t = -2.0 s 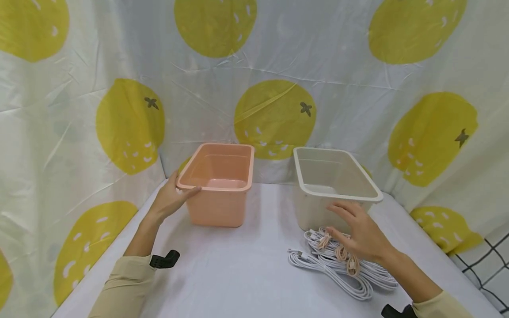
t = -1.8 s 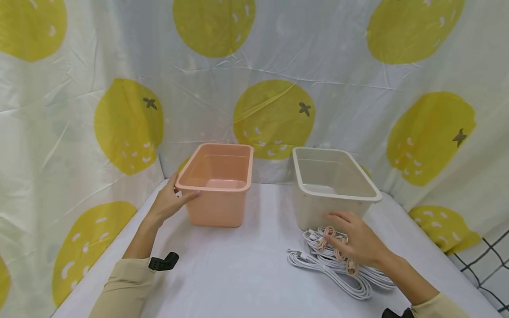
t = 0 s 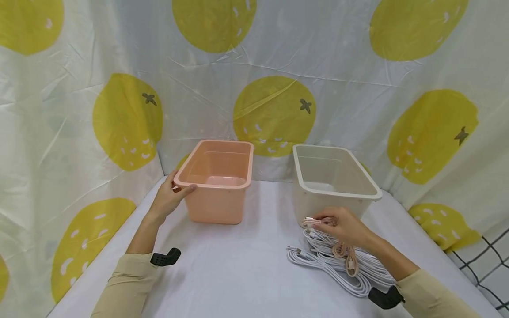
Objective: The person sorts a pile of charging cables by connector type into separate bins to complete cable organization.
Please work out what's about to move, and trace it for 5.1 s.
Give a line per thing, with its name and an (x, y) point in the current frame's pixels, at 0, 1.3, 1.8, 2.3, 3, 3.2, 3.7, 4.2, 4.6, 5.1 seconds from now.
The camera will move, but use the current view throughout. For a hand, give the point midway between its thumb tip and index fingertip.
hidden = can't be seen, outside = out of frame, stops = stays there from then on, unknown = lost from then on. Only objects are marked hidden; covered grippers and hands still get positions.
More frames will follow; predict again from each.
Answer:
small coiled pink cable: (317, 222) (277, 175) (259, 168) (243, 169) (229, 170) (227, 171) (225, 171) hidden hidden hidden
right hand: (318, 224) (280, 176) (263, 171) (248, 171) (232, 172) (231, 172) (229, 173) (233, 171) (236, 173) (246, 176)

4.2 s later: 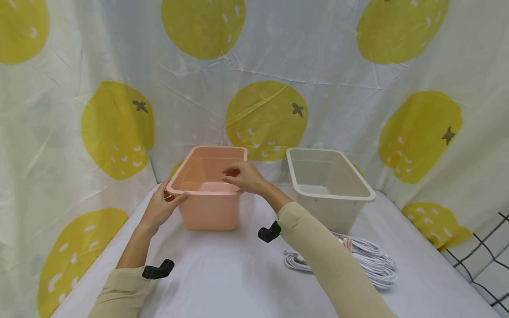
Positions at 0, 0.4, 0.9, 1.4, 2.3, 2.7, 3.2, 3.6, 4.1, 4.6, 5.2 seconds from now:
small coiled pink cable: (348, 263) (348, 263) (348, 263) (348, 263) (348, 263) (348, 263) (348, 263) (348, 263) (348, 263) (351, 263) (344, 247)
right hand: (227, 176) (230, 178) (240, 180) (256, 183) (284, 195) (297, 204) (316, 220) (340, 232) (351, 244) (351, 246) (346, 229)

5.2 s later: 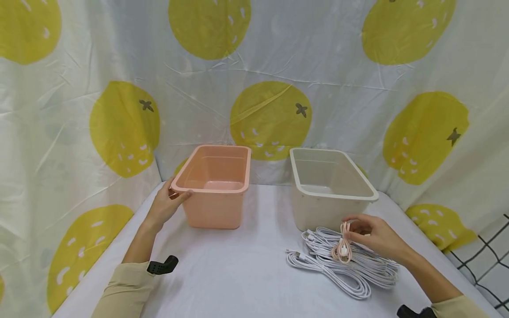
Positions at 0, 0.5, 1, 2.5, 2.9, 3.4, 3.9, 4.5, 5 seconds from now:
small coiled pink cable: (344, 242) (324, 224) (299, 203) (242, 169) (232, 175) hidden hidden hidden hidden
right hand: (349, 228) (327, 210) (305, 191) (249, 159) (238, 161) (238, 163) (245, 167) (256, 171) (268, 172)

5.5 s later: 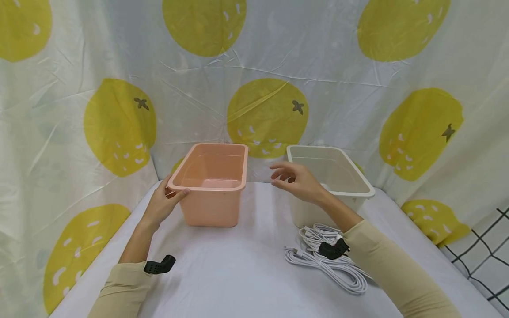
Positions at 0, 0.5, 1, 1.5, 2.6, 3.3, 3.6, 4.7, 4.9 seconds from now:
small coiled pink cable: (336, 246) (336, 246) (336, 246) (336, 246) (336, 238) (327, 220) (321, 214) (276, 183) (269, 178)
right hand: (275, 177) (290, 190) (309, 203) (330, 218) (342, 241) (333, 223) (327, 217) (283, 186) (275, 181)

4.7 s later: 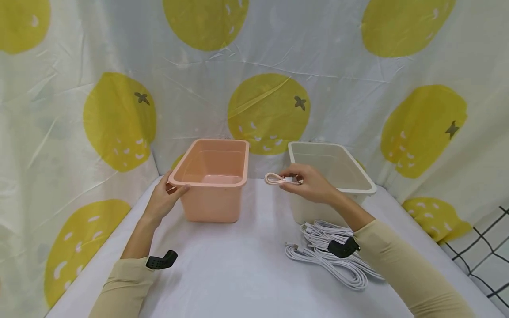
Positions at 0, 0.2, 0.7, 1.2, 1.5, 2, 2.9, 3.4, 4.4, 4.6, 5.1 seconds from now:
small coiled pink cable: (278, 179) (271, 175) (252, 167) (236, 162) (229, 163) hidden hidden hidden hidden hidden hidden
left hand: (184, 178) (184, 178) (185, 178) (185, 178) (185, 178) (184, 178) (185, 167) (206, 160) (262, 161) (276, 165) (297, 175)
right hand: (284, 183) (277, 178) (257, 171) (240, 165) (233, 167) (229, 171) (243, 167) (259, 163) (304, 169) (314, 174) (330, 185)

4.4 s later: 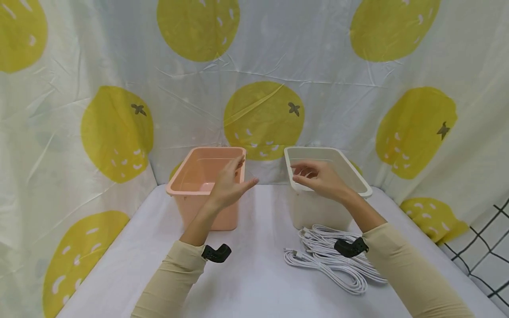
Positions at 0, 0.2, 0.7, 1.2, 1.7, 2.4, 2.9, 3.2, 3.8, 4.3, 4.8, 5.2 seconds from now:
coiled white cable: (339, 235) (339, 235) (339, 235) (339, 235) (339, 235) (341, 234) (342, 228) (345, 225) (350, 212) (354, 186) (335, 168) (324, 163)
left hand: (256, 168) (269, 171) (291, 180) (311, 185) stops
right hand: (298, 174) (307, 179) (324, 189) (340, 212) (352, 230) (353, 237) (355, 232) (359, 228) (367, 216) (372, 190) (351, 171) (338, 167)

